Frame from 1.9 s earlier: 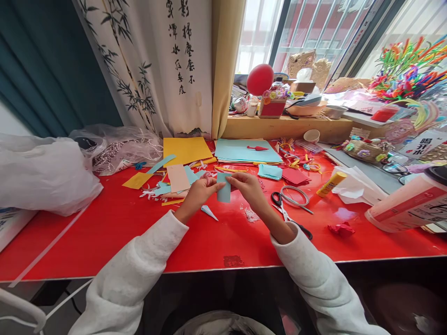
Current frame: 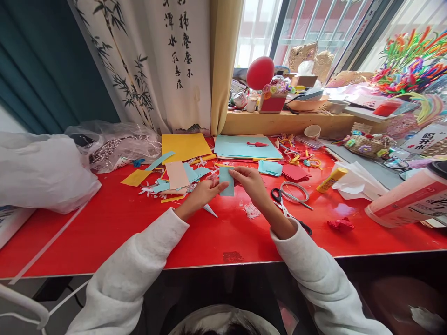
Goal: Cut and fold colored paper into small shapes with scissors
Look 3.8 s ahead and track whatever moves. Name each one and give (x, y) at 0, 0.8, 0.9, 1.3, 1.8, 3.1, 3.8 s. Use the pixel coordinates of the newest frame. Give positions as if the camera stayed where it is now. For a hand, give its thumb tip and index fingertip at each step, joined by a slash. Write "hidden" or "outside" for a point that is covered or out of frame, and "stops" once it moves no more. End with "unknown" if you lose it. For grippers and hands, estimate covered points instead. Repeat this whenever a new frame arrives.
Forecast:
small light blue paper square: (226, 182) (221, 183) (222, 183) (222, 185) (221, 188) (225, 190) (225, 192)
left hand: (230, 184)/(219, 194) (218, 175)/(214, 172) (218, 175)/(217, 173) (215, 180)/(214, 186) (222, 177)/(219, 170) (225, 180)/(222, 184) (226, 178)/(219, 188)
right hand: (229, 170)/(229, 178) (219, 178)/(228, 187) (220, 178)/(231, 187) (216, 183)/(233, 188) (224, 175)/(224, 179) (225, 174)/(225, 181) (224, 174)/(226, 183)

